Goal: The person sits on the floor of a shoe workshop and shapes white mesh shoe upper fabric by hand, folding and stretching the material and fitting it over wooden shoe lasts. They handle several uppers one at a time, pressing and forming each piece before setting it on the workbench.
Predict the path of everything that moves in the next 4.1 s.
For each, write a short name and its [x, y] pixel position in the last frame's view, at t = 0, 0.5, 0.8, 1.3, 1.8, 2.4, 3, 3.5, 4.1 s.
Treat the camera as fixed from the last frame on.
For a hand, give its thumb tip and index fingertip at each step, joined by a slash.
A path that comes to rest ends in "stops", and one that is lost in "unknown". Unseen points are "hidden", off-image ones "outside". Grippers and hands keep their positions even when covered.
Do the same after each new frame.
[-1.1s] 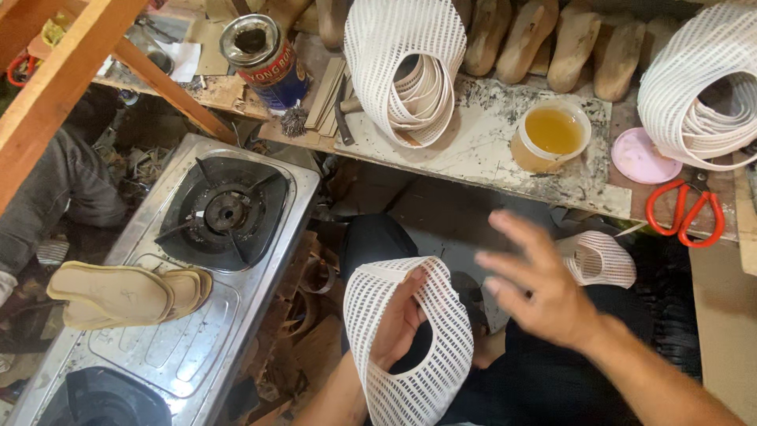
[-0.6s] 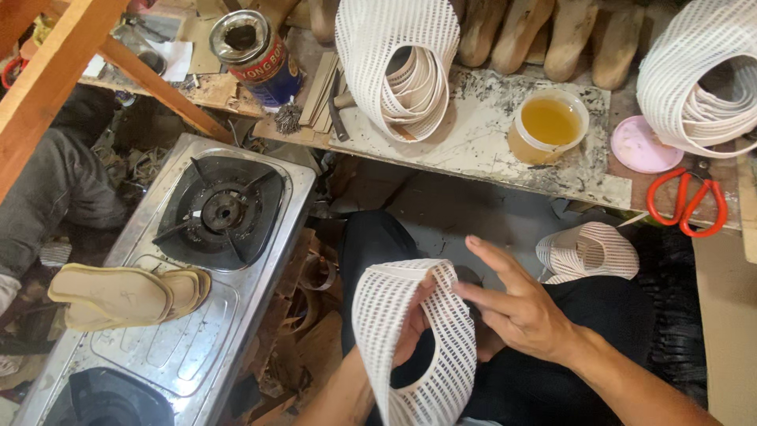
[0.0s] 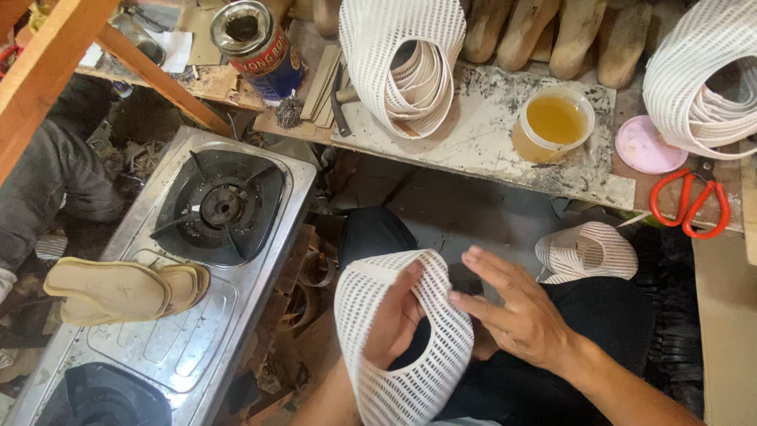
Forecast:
white mesh shoe upper: [405, 338] [406, 342] [381, 332] [380, 332] [412, 338] [390, 335] [398, 336] [384, 340] [402, 338]
left hand: [410, 265]/[429, 264] [434, 296]/[451, 303] [415, 290]/[432, 302] [419, 287]/[433, 294] [453, 305]/[470, 313] [437, 292]/[455, 302] [438, 304]/[454, 311] [427, 307]/[446, 317] [443, 306]/[463, 314]
right hand: [480, 306]/[457, 296] [469, 302]/[462, 256] [524, 168]/[539, 138] [522, 220]/[526, 209] [485, 306]/[463, 287] [490, 326]/[472, 313] [474, 318]/[466, 274] [531, 151]/[551, 121] [491, 311]/[472, 289]

